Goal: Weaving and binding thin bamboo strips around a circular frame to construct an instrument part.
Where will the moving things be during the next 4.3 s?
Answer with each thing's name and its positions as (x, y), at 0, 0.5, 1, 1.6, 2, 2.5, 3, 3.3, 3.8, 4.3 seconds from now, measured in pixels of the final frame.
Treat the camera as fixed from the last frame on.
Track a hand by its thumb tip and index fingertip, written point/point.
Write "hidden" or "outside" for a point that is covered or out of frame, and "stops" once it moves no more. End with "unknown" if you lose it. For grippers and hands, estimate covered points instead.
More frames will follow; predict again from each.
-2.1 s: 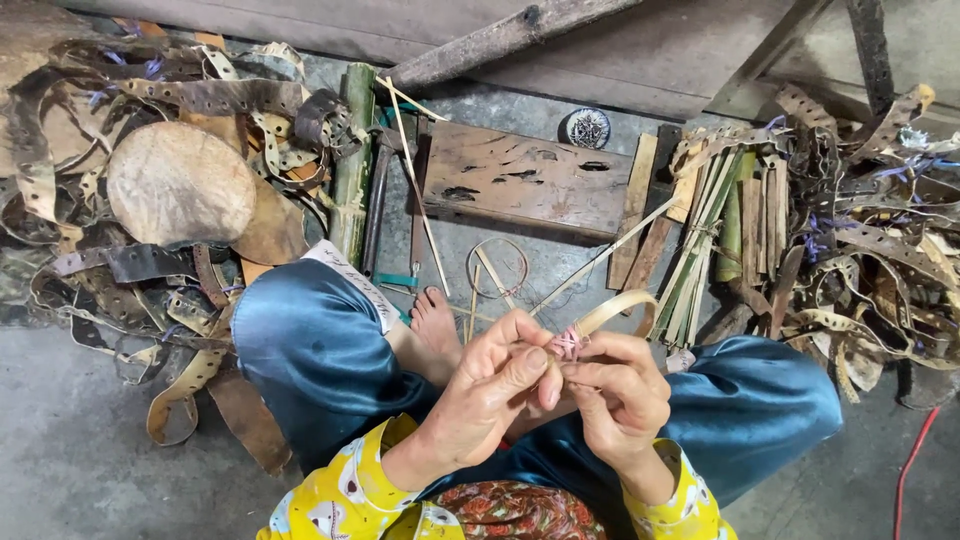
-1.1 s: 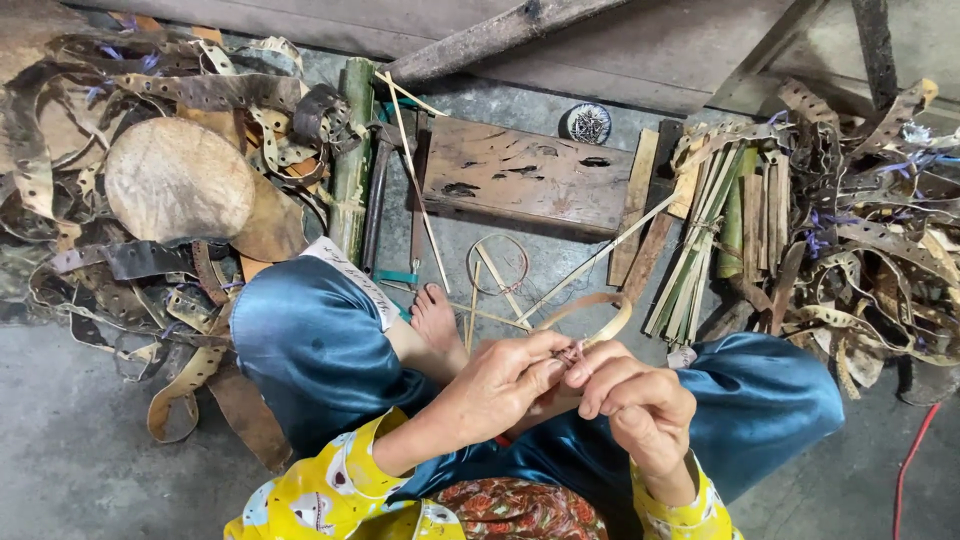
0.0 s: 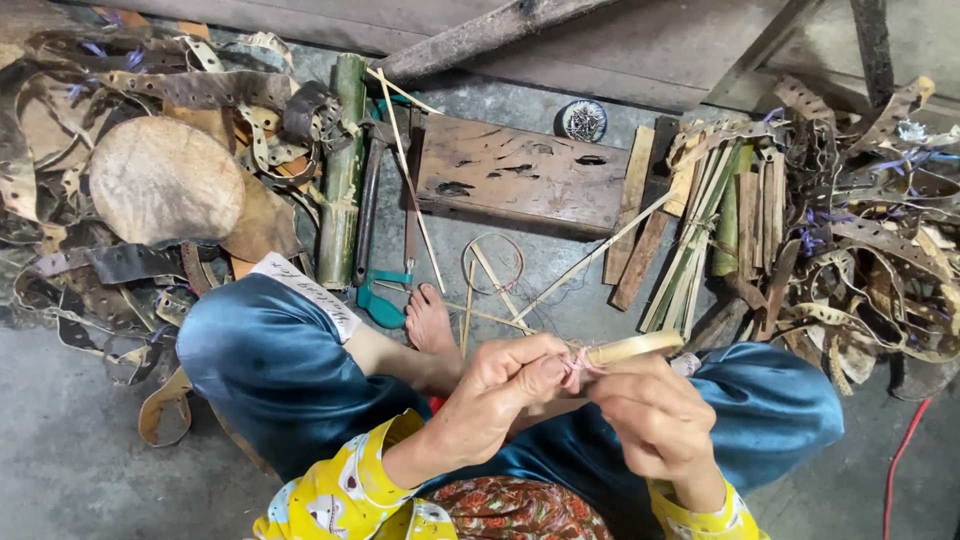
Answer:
bamboo hoop bound with pink string: (622, 353) (615, 349) (631, 380) (626, 387) (548, 299) (518, 269) (563, 284) (594, 301) (640, 354) (632, 390)
left hand: (562, 366)/(568, 391) (559, 394)/(572, 404) (562, 404)/(566, 429) (567, 418)/(585, 424) (551, 381)/(575, 353) (564, 352)/(554, 315) (566, 372)/(575, 351) (560, 377)/(572, 361) (550, 380)/(570, 377) (551, 393)/(557, 414)
right hand: (603, 408)/(598, 408) (580, 401)/(577, 403) (583, 412)/(581, 418) (573, 400)/(575, 397) (648, 389)/(646, 354) (584, 373)/(587, 364) (595, 385)/(595, 379) (603, 370)/(602, 357) (607, 372)/(605, 356) (579, 365)/(579, 371)

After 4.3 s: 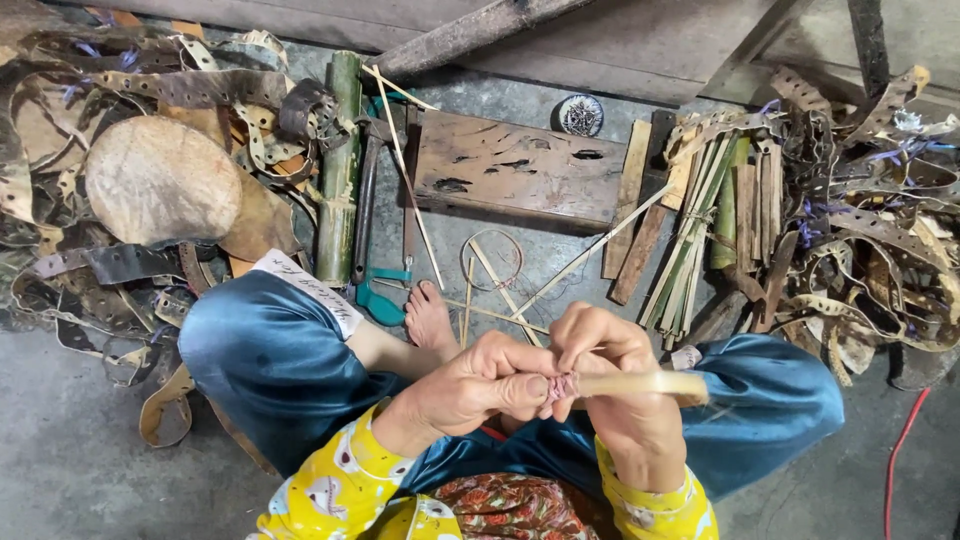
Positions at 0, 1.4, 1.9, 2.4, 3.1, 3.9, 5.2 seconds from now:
bamboo hoop bound with pink string: (630, 386) (572, 301) (542, 272) (557, 274) (624, 333) (625, 301) (596, 296)
left hand: (549, 389)/(556, 411) (521, 323)/(536, 332) (567, 351)/(566, 337) (575, 360)/(569, 350) (571, 322)/(593, 336) (567, 296)/(571, 274) (570, 300)/(585, 264)
right hand: (576, 361)/(577, 368) (623, 321)/(604, 343) (562, 338)/(568, 307) (592, 338)/(584, 349) (635, 366)/(614, 355) (594, 326)/(583, 320) (545, 288)/(546, 282)

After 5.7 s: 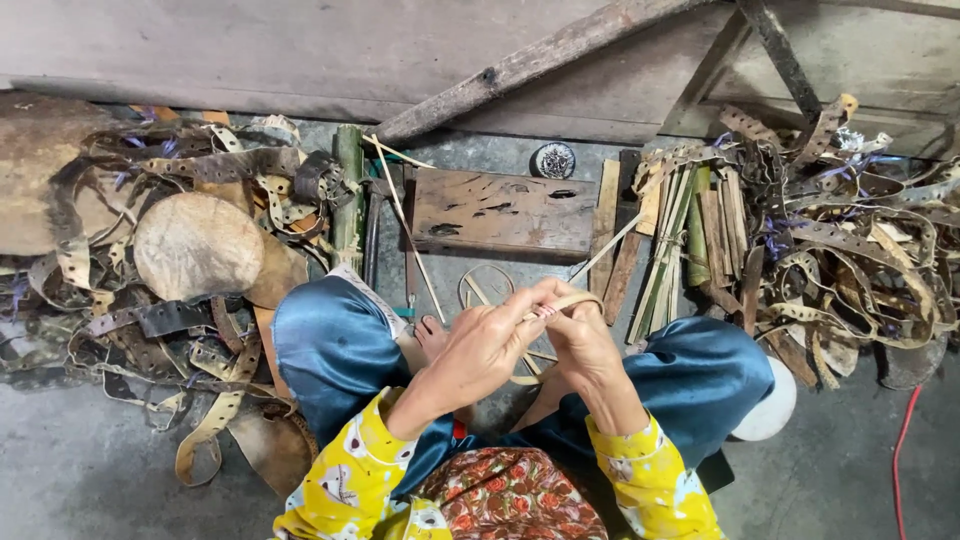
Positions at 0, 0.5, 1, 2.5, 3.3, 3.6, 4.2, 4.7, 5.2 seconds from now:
bamboo hoop bound with pink string: (558, 318) (534, 281) (530, 290) (553, 292) (562, 264) (563, 272) (566, 278) (571, 255) (540, 279)
left hand: (538, 315)/(554, 296) (544, 335)/(547, 311) (553, 352)/(570, 340) (536, 314)/(537, 308) (553, 327)/(551, 313) (540, 336)/(530, 320) (542, 340)/(544, 328) (536, 339)/(538, 323) (553, 345)/(545, 306)
right hand: (532, 305)/(532, 298) (578, 324)/(551, 304) (585, 334)/(574, 345) (576, 320)/(576, 302) (577, 304)/(572, 294) (578, 320)/(577, 310) (565, 330)/(568, 314) (537, 338)/(546, 327) (559, 331)/(566, 308)

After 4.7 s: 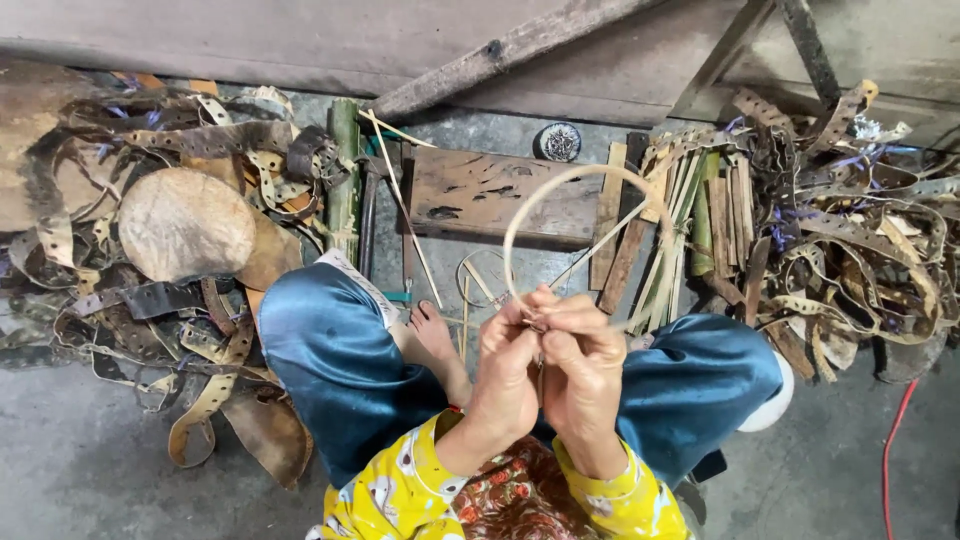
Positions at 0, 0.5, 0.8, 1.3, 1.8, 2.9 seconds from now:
bamboo hoop bound with pink string: (586, 247) (553, 272) (567, 279) (578, 291) (579, 296) (590, 296)
left hand: (545, 332)/(548, 316) (565, 341)/(558, 301) (576, 336)/(560, 359) (571, 334)/(555, 358) (570, 338)/(570, 365) (568, 325)/(582, 354)
right hand: (548, 333)/(558, 322) (570, 325)/(577, 303) (592, 317)/(566, 312) (611, 289)/(587, 298) (612, 283)/(589, 295) (613, 276)/(588, 284)

